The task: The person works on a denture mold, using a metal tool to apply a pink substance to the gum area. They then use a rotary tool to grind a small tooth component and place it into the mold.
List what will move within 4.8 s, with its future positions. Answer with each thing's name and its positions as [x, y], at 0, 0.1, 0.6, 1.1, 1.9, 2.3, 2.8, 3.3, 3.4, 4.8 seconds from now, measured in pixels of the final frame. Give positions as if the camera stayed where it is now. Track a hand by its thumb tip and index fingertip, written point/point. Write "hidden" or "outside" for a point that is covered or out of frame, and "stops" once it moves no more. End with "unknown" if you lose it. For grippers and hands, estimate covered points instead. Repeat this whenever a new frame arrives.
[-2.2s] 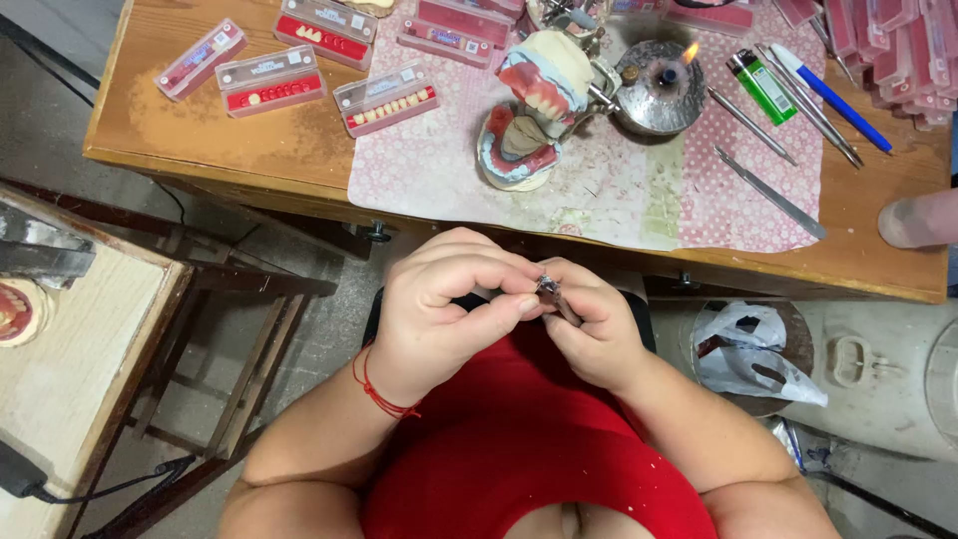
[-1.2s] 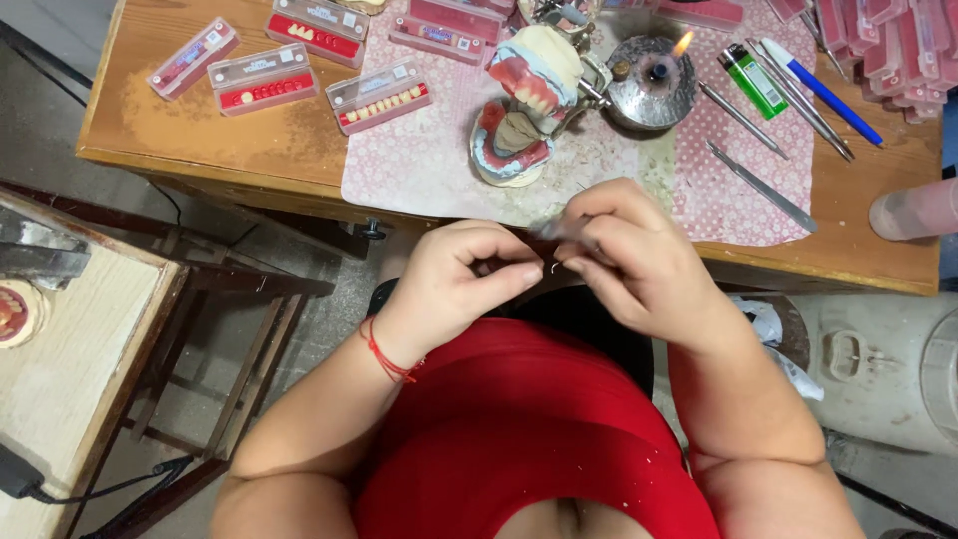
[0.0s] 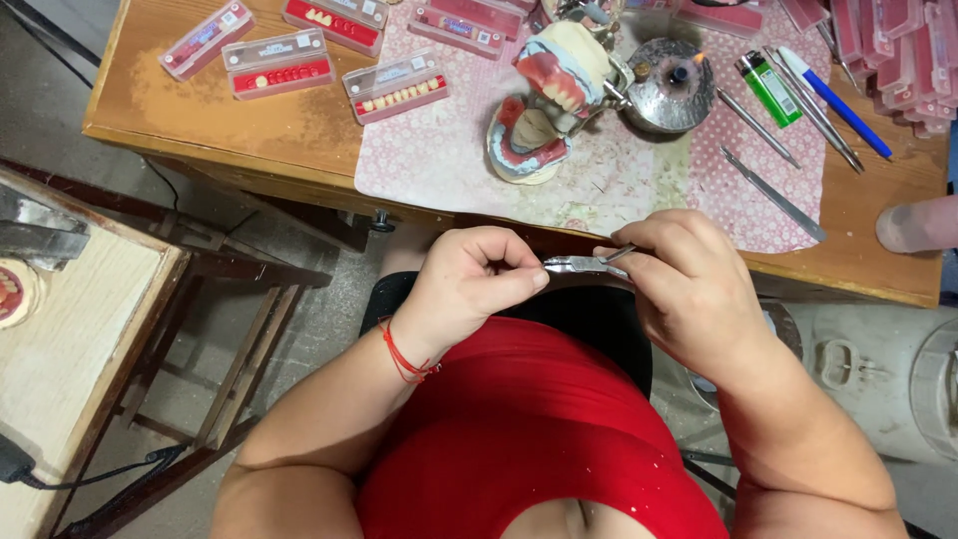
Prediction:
metal cutting pliers: [596, 265] [594, 265] [594, 264] [597, 267] [598, 270] [602, 271] [606, 274] [611, 293] [613, 297] [657, 309]
left hand: [539, 278]/[538, 276] [537, 279]/[537, 276] [537, 277]/[537, 275] [541, 278]/[541, 276] [542, 276]/[543, 281] [547, 283]/[547, 281] [550, 286]/[549, 292] [563, 298]/[560, 315] [564, 302]/[558, 318] [615, 257]/[603, 269]
right hand: [630, 248]/[608, 260] [628, 249]/[606, 259] [630, 251]/[613, 264] [635, 256]/[627, 272] [646, 270]/[641, 283] [649, 273]/[646, 282] [653, 275]/[649, 290] [654, 293]/[650, 306] [648, 305]/[650, 323] [660, 370]/[668, 376]

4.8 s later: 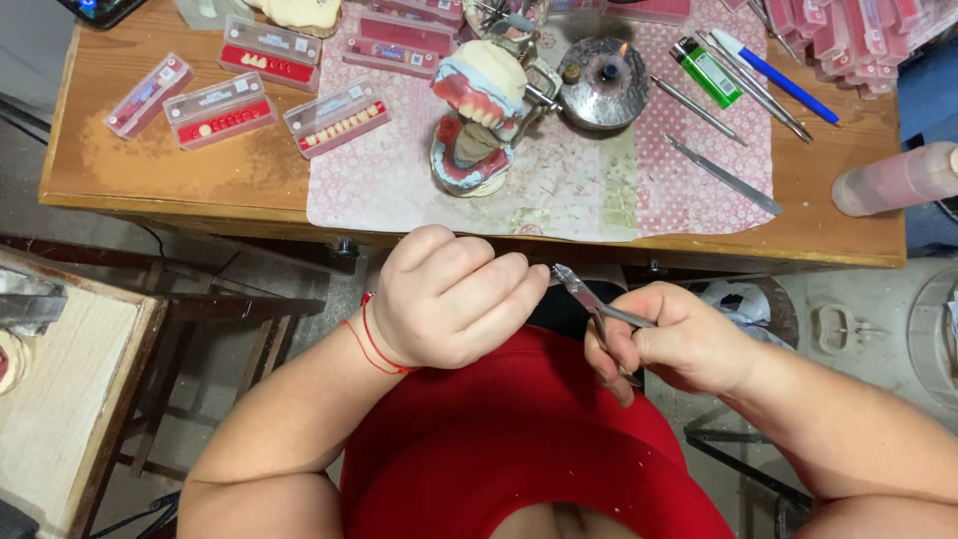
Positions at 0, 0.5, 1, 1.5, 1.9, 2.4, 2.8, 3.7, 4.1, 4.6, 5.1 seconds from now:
metal cutting pliers: [602, 311] [766, 154] [778, 143] [791, 131] [802, 122] stops
metal wax spatula: [699, 111] [699, 111] [699, 111] [713, 97] [728, 82] [706, 87] [697, 77] [697, 78] [726, 17] [714, 19] [713, 17]
denture mold on metal articulator: [481, 114] [481, 114] [481, 114] [481, 114] [481, 114] [486, 116] [487, 110] [499, 102] stops
left hand: [540, 270]/[535, 282] [532, 268]/[525, 264] [446, 205]/[442, 199] [474, 231]/[473, 223] [469, 233]/[463, 228] [479, 153]/[450, 156] [503, 150]/[510, 119] [511, 136]/[507, 101] stops
right hand: [620, 369]/[628, 375] [754, 207]/[723, 199] [762, 133]/[770, 131] [730, 143]/[717, 114] [715, 79]/[718, 63] [725, 71]/[707, 78] [719, 65]/[694, 68] [745, 70]/[706, 65] [746, 2]/[724, 1] [740, 6]/[712, 2] [742, 8]/[713, 5]

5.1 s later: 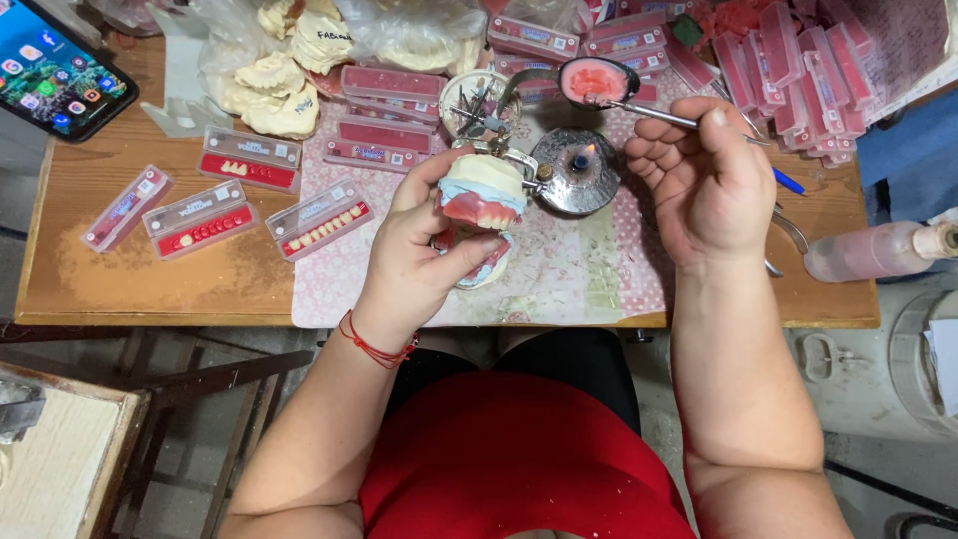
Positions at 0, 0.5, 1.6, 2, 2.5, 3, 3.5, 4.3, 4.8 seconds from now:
metal wax spatula: [681, 121] [670, 154] [572, 257] [558, 277] [562, 288] [684, 126] [671, 123] [681, 131] [665, 150]
denture mold on metal articulator: [482, 208] [471, 202] [455, 193] [454, 195] stops
left hand: [497, 244]/[495, 210] [483, 232]/[478, 199] [472, 219]/[464, 211] [472, 221]/[463, 215] [472, 221]/[463, 214] [472, 222]/[467, 202] stops
right hand: [708, 116]/[680, 110] [699, 142]/[669, 145] [580, 256]/[562, 247] [568, 286]/[554, 274] [572, 297]/[556, 284] [706, 115]/[684, 113] [698, 115]/[671, 111] [699, 132]/[682, 119] [671, 152]/[655, 136]

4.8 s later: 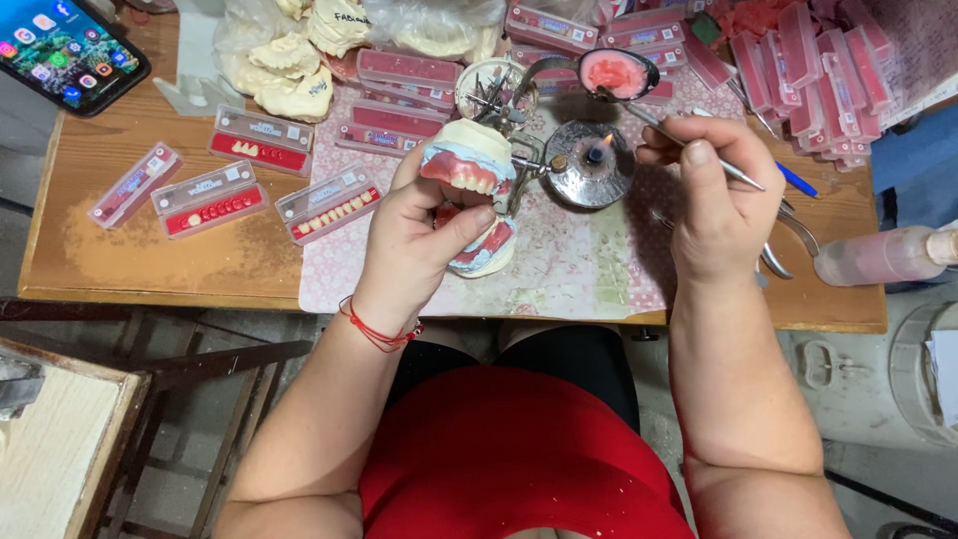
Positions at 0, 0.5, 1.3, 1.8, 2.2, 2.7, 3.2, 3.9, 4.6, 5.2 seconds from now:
metal wax spatula: [686, 142] [694, 131] [682, 132] [683, 128] [688, 122] [671, 139] [693, 133] [691, 142] [624, 225] [559, 274]
right hand: [693, 144]/[675, 129] [713, 123]/[691, 115] [692, 140]/[679, 124] [717, 119]/[697, 114] [728, 111]/[702, 106] [697, 139]/[678, 125] [719, 128]/[699, 124] [728, 129]/[699, 131] [653, 211]/[630, 212] [590, 273]/[571, 263]

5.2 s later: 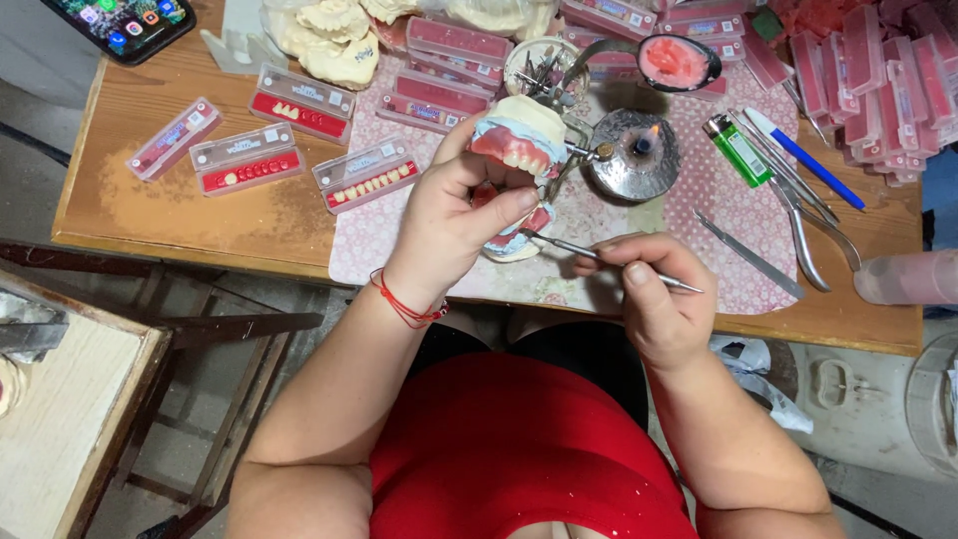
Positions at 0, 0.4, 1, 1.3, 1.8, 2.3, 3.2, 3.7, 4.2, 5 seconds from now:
metal wax spatula: [611, 262] [613, 271] [615, 273] [624, 267] [723, 219] [705, 244] stops
denture mold on metal articulator: [519, 165] [518, 167] [516, 168] [520, 170] [534, 187] stops
small artificial tooth: hidden hidden [539, 194] [540, 194] [533, 225] [525, 257] [527, 257] [525, 249] [531, 253] hidden
left hand: [530, 198]/[525, 182] [529, 196]/[525, 183] [527, 198]/[523, 185] [531, 200]/[526, 185] [534, 224]/[537, 197] [519, 261]/[517, 256] [526, 259]/[506, 254] [522, 249]/[503, 251] [513, 246]/[495, 255] [502, 244]/[495, 256]
right hand: [631, 266]/[609, 255] [631, 280]/[608, 265] [631, 280]/[611, 267] [640, 273]/[617, 261] [731, 223]/[732, 216] [661, 250]/[665, 251] [535, 252]/[535, 245] [531, 242]/[531, 236] [539, 251]/[534, 240] [546, 253]/[533, 244]

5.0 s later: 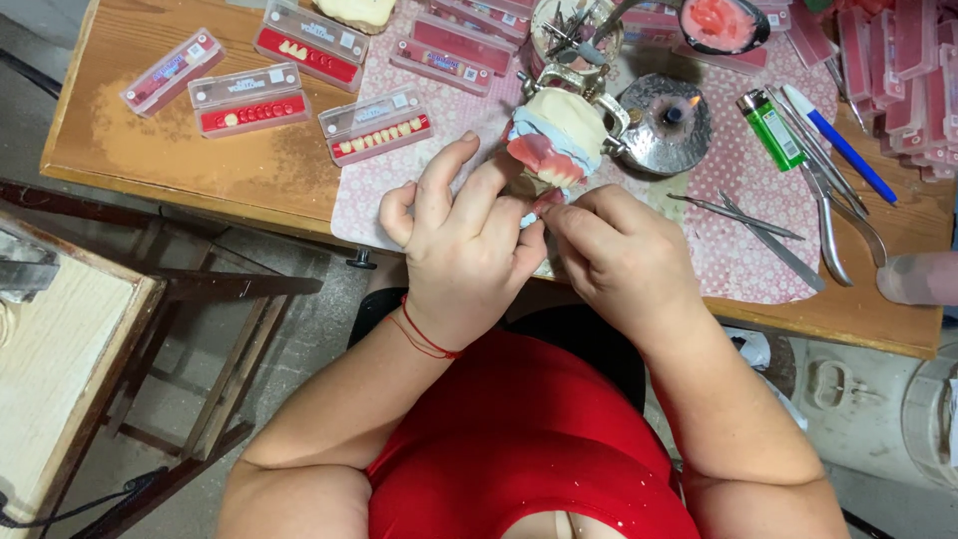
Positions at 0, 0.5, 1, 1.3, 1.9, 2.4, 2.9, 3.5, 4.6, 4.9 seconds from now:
metal wax spatula: [737, 217] [737, 217] [737, 217] [737, 217] [737, 217] [740, 192] [666, 201] [624, 232] stops
left hand: [518, 208]/[510, 220] [531, 213]/[513, 206] [528, 211]/[506, 214] [526, 211]/[507, 217] [532, 218]/[507, 217] [536, 219]/[512, 213] [532, 214]/[504, 212] stops
right hand: [562, 223]/[549, 212] [570, 219]/[556, 206] [561, 219]/[551, 207] [568, 218]/[554, 201] [604, 216]/[634, 220] [779, 219]/[764, 176] [608, 210]/[628, 201] [579, 224]/[596, 223] stops

